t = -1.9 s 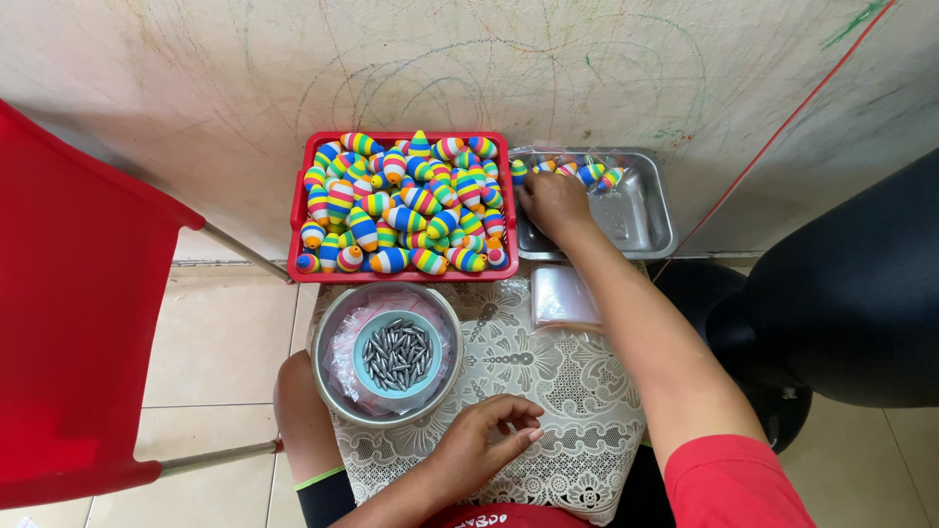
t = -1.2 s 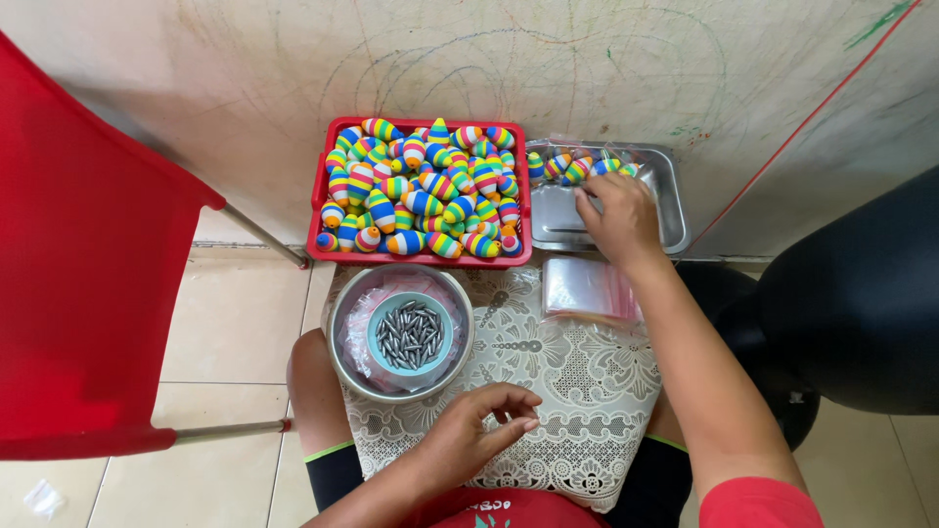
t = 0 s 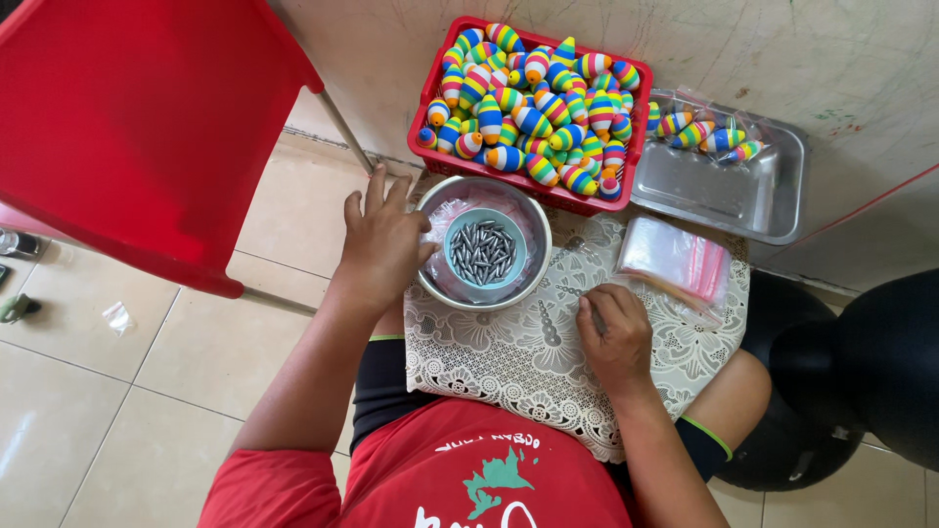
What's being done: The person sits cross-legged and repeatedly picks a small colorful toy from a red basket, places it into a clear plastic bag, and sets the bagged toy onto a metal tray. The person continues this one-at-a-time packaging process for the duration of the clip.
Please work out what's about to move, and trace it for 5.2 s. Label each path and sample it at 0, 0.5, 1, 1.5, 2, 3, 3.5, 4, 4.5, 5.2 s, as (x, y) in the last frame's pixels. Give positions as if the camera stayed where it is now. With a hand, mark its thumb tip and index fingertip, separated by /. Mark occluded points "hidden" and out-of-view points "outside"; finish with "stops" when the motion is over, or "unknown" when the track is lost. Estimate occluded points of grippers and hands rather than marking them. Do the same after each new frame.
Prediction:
small clear zip bag: (437, 227) (446, 222) (440, 217) (445, 211) (469, 189) (575, 272) (582, 267) (612, 268) (608, 280) (605, 278)
left hand: (430, 247)/(424, 232) (408, 240)/(416, 230) (432, 216)/(424, 214) (433, 223)/(432, 215) (449, 203)/(454, 195) (552, 261)/(557, 255) (558, 261)/(553, 235) (617, 311)/(617, 242) (598, 291)/(598, 271) (574, 280)/(577, 261)
right hand: (584, 297)/(582, 300) (584, 297)/(580, 302) (584, 296)/(580, 301) (586, 297)/(580, 303) (599, 296)/(590, 298) (598, 281)/(596, 275) (603, 276)/(598, 277) (621, 270)/(613, 311) (615, 298)/(615, 284) (624, 300)/(624, 295)

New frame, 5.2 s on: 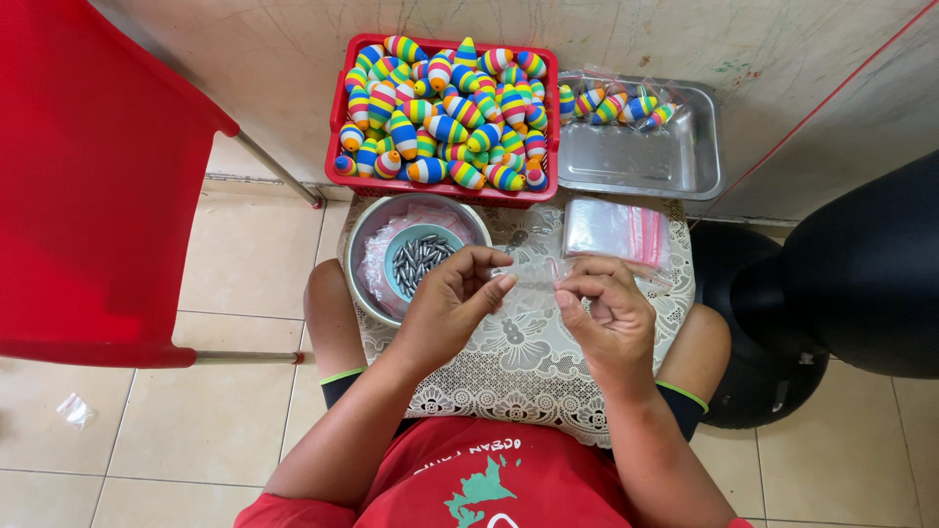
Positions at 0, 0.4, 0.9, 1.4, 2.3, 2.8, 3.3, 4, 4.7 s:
small clear zip bag: (534, 276) (531, 282) (526, 307) (544, 296) (532, 292) (527, 287) (495, 281) stops
left hand: (509, 281)/(510, 261) (542, 295)/(541, 243) (545, 314)/(551, 279) (536, 319)/(530, 263) (538, 294)/(539, 267) (539, 306)/(538, 268) (520, 290)/(510, 253) (512, 284)/(510, 254) (511, 288)/(507, 256)
right hand: (558, 293)/(558, 288) (541, 294)/(540, 278) (529, 319)/(522, 312) (572, 304)/(557, 312) (546, 313)/(527, 291) (542, 304)/(519, 294) (545, 237)/(550, 215) (449, 183)/(474, 164) (454, 182)/(480, 165)

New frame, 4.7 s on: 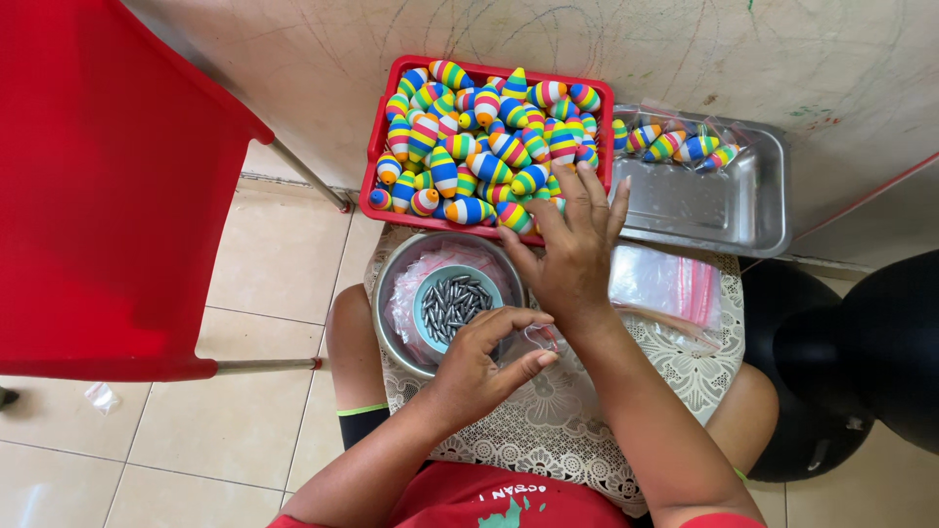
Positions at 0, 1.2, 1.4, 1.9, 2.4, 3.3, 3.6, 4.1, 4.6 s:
rainbow-striped oval toy: (514, 217) (619, 354) (615, 353) (599, 354) (573, 362) (556, 334) (550, 338) (575, 368) (572, 354)
small clear zip bag: (534, 339) (571, 370) (574, 367) (586, 361) (584, 363) (575, 340) (572, 343) (582, 352) (578, 348)
left hand: (554, 356)/(552, 319) (598, 385)/(599, 337) (599, 382)/(601, 334) (606, 381)/(607, 332) (602, 380)/(604, 338) (578, 358)/(570, 324) (574, 358)/(566, 313) (579, 355)/(575, 336) (571, 346)/(563, 343)
right hand: (498, 226)/(527, 210) (652, 375)/(635, 332) (645, 374)/(636, 333) (625, 372)/(638, 352) (583, 379)/(599, 364) (596, 367)/(586, 358) (598, 366)/(582, 359) (603, 362)/(600, 359) (594, 356)/(591, 352)

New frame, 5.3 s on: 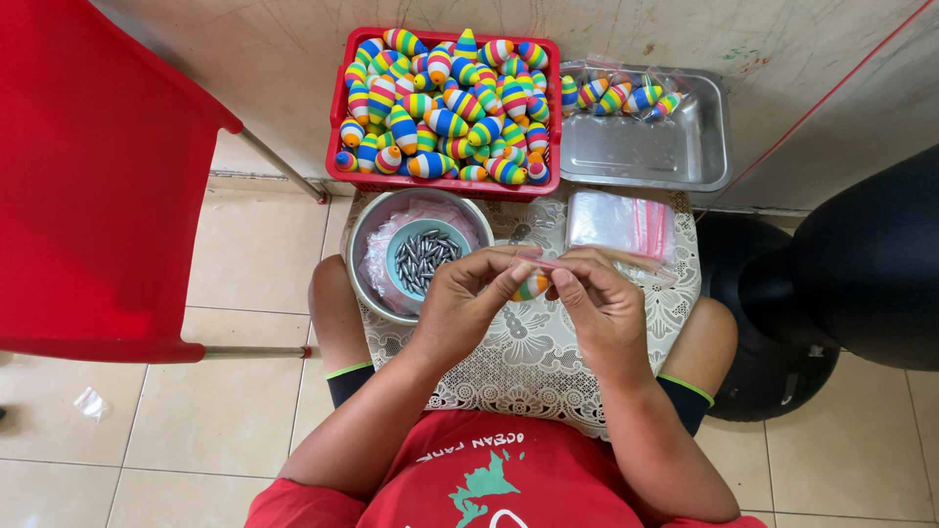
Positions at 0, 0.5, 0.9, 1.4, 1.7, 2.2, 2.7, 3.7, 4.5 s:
rainbow-striped oval toy: (528, 286) (528, 296) (526, 299) (525, 299) (526, 299) (524, 301) (517, 302) (505, 287) (519, 300)
small clear zip bag: (534, 276) (534, 283) (529, 287) (528, 288) (527, 288) (527, 288) (520, 292) (510, 280) (522, 292)
left hand: (529, 268)/(535, 274) (529, 273)/(527, 275) (529, 277)/(528, 278) (528, 277)/(522, 279) (525, 276)/(520, 277) (522, 276)/(517, 280) (514, 266)/(516, 274) (494, 258)/(494, 267) (521, 277)/(522, 278)
right hand: (557, 269)/(543, 265) (539, 283)/(534, 277) (534, 284)/(537, 278) (533, 284)/(536, 282) (531, 282)/(535, 284) (528, 286)/(529, 282) (533, 283)/(532, 285) (539, 285)/(538, 287) (524, 288)/(521, 285)

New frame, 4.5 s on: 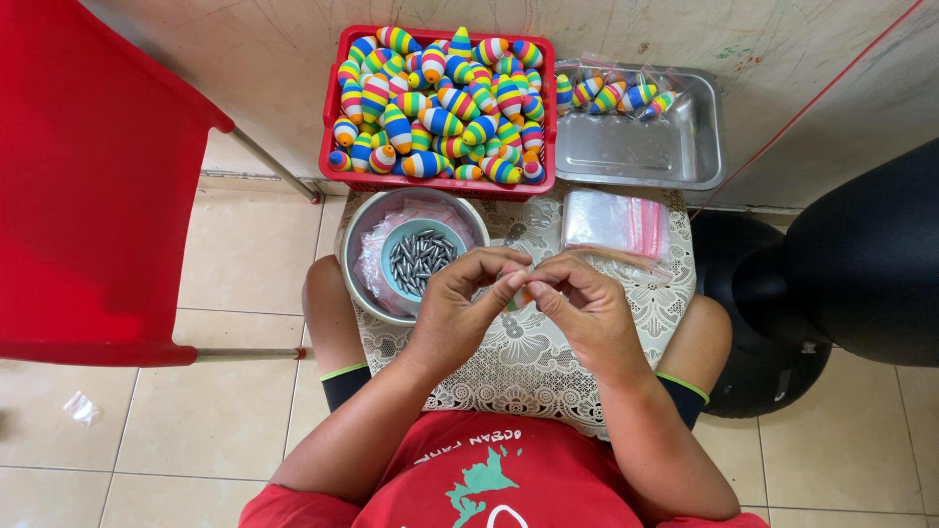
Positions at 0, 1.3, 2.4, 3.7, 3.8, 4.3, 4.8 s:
rainbow-striped oval toy: (518, 298) (662, 180) (679, 108) hidden hidden (684, 102) (684, 102)
small clear zip bag: (521, 289) (670, 177) (681, 101) (690, 81) (692, 80) (687, 95) (687, 95)
left hand: (520, 274)/(521, 276) (512, 273)/(517, 278) (506, 268)/(511, 278) (503, 270)/(508, 280) (503, 270)/(508, 280) (478, 277)/(483, 275) (434, 248)/(436, 248)
right hand: (523, 285)/(520, 282) (688, 184)/(691, 179) (707, 99)/(709, 99) (693, 107)/(685, 113) (692, 109)/(686, 115) (650, 150)/(663, 152) (523, 272)/(528, 274)

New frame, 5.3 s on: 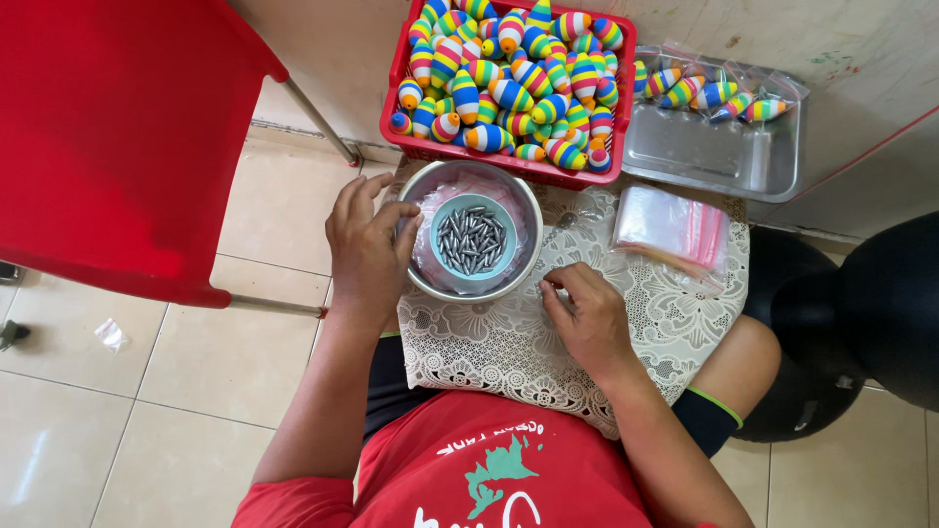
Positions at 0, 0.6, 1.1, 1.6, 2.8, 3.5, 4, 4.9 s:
small clear zip bag: hidden (429, 207) (428, 205) (408, 184) (559, 281) (559, 273) (563, 271) (574, 268)
left hand: (416, 219)/(413, 215) (419, 227)/(423, 200) (421, 227)/(419, 220) (404, 192)/(390, 149) (554, 282)/(558, 271) (535, 262)/(539, 260) (539, 257)/(543, 255) (546, 265)/(544, 242)
right hand: (541, 283)/(545, 285) (542, 286)/(541, 289) (541, 287)/(542, 291) (541, 287)/(542, 291) (571, 268)/(569, 264) (588, 273)/(585, 272) (593, 269)/(592, 265) (618, 257)/(604, 286)

